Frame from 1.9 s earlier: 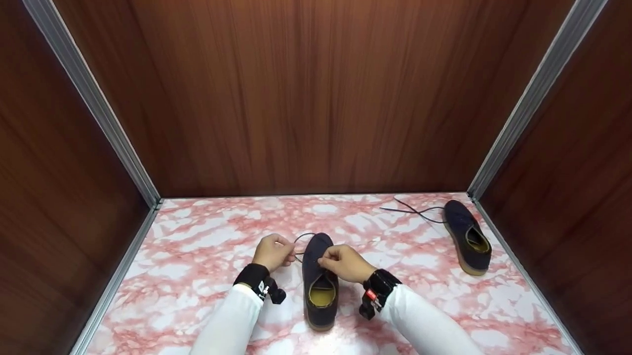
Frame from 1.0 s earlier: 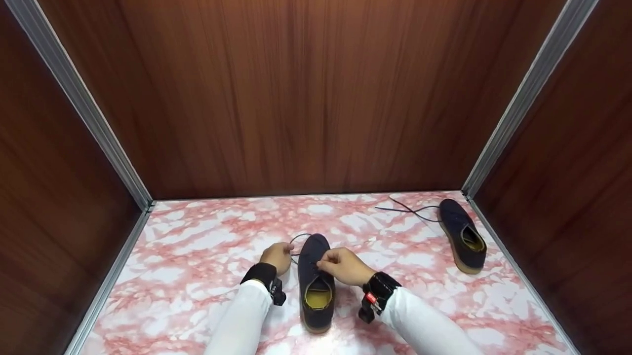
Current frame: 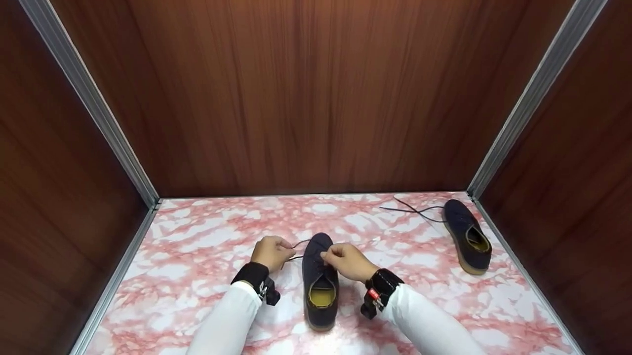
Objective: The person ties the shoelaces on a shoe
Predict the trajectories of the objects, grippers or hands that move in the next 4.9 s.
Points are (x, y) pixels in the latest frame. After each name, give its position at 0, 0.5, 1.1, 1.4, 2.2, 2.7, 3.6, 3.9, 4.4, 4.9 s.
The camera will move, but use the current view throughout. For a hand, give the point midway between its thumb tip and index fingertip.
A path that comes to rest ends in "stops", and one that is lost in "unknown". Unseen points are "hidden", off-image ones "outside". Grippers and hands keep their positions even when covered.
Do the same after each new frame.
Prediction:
dark shoelace: (309, 253) (314, 254) (325, 262) (326, 263) (322, 264) (323, 265) (325, 265) (327, 266) stops
left hand: (298, 247) (296, 250) (325, 273) (336, 287) (314, 253) (318, 257) (316, 267) (323, 272) (330, 261) (333, 262)
right hand: (329, 256) (338, 252) stops

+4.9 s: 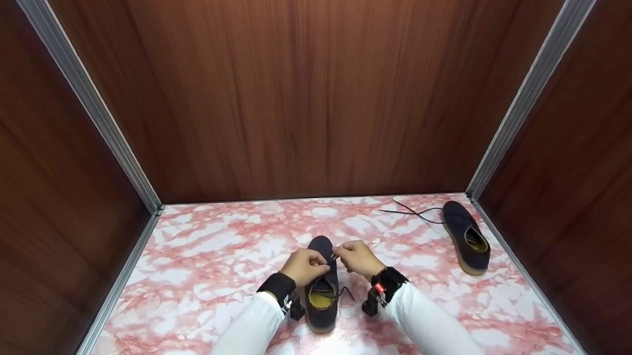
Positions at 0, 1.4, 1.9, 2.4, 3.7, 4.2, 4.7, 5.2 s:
right hand: (339, 251) (329, 294) (330, 294) (340, 284) (344, 276) (345, 273) (339, 269) (337, 265)

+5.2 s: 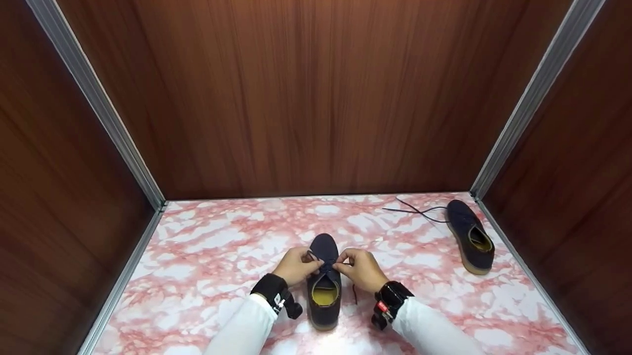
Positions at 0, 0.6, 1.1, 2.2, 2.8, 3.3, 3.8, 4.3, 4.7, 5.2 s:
left hand: (326, 261) (328, 261) (328, 268) (329, 272) (329, 273) (331, 276) (316, 258) (327, 261) stops

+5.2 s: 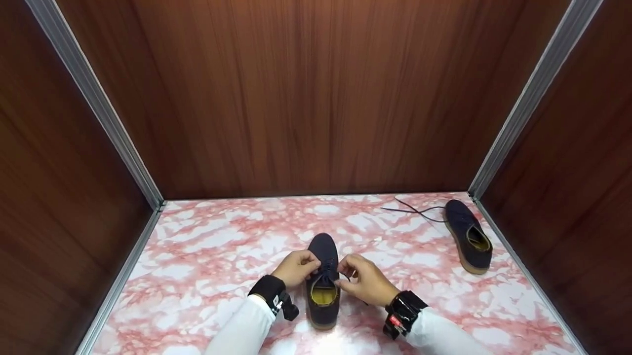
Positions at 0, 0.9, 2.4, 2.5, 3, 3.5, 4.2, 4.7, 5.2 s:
left hand: (324, 262) (321, 259) (310, 258) (312, 257) (314, 256) (308, 258) (305, 264) (299, 263) (295, 265)
right hand: (342, 274) (340, 263) (356, 261) (355, 261) (353, 261) (360, 262) (363, 260) (367, 260) (369, 260)

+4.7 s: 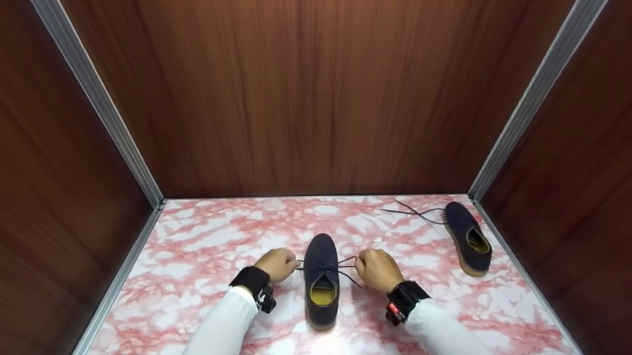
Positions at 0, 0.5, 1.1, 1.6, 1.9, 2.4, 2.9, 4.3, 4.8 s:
navy shoe with yellow insole: (321, 281) (321, 281) (321, 281) (321, 281) (321, 281) (321, 281) (321, 278) (307, 235) (296, 225)
dark shoelace: (324, 268) (324, 268) (324, 266) (323, 267) (324, 267) (324, 268) (323, 267) (309, 227) (297, 214)
left hand: (299, 263) (294, 266) (292, 266) (298, 268) (296, 261) (310, 276) (319, 294) (304, 247) (294, 234)
right hand: (367, 261) (369, 261) (370, 260) (367, 259) (367, 261) (351, 270) (337, 285) (322, 239) (311, 236)

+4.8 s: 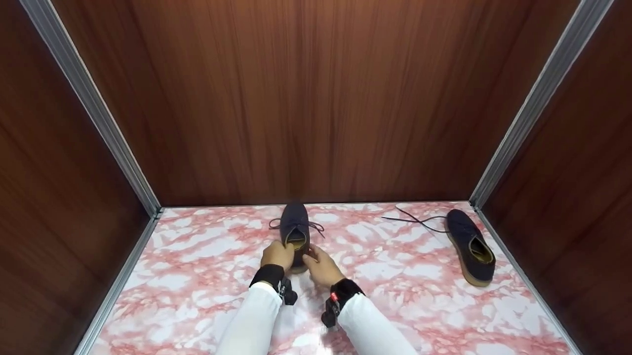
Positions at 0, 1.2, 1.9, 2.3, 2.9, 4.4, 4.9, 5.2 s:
navy shoe with yellow insole: (471, 247) (471, 247) (471, 246) (472, 248) (472, 247) (402, 228) (368, 242) (363, 254)
left hand: (293, 244) (307, 243) (315, 256) (313, 258) (308, 248) (331, 242) (363, 244) (365, 251)
right hand: (311, 246) (369, 249) (462, 244) (484, 255) (484, 259) (425, 251) (392, 268) (377, 279)

